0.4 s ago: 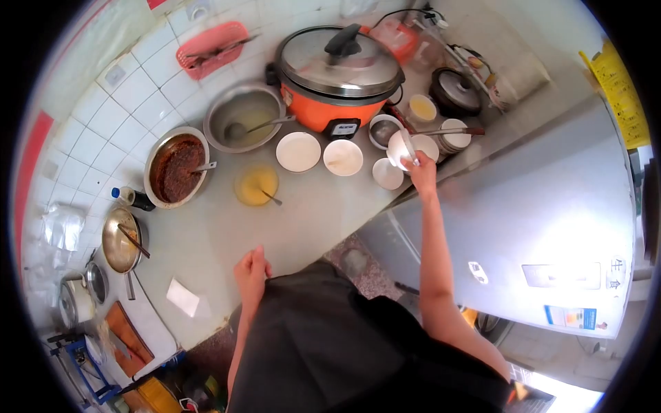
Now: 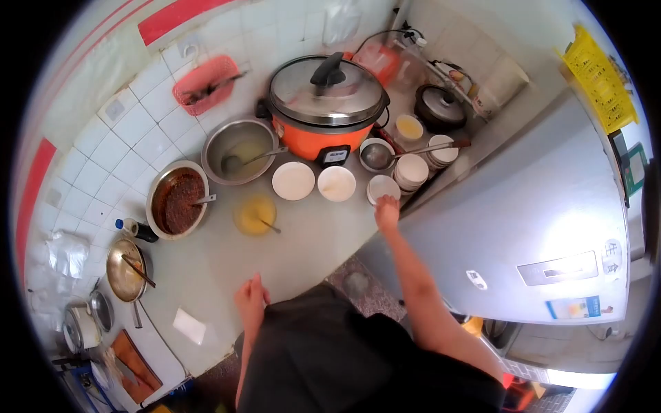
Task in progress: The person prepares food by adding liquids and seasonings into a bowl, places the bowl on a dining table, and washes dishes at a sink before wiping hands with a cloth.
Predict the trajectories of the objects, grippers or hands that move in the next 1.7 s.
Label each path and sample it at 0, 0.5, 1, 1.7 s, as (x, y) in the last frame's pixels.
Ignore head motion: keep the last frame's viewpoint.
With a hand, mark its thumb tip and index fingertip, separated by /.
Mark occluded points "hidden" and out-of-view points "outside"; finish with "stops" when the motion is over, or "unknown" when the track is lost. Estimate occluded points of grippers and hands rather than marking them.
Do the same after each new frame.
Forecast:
small white bowl: (383, 189) (385, 204) (385, 204) hidden
left hand: (255, 275)/(263, 296) (270, 279)/(276, 297) (313, 302)/(309, 317) (239, 289)/(250, 303)
right hand: (376, 207)/(378, 203) (389, 222)/(383, 222) unknown

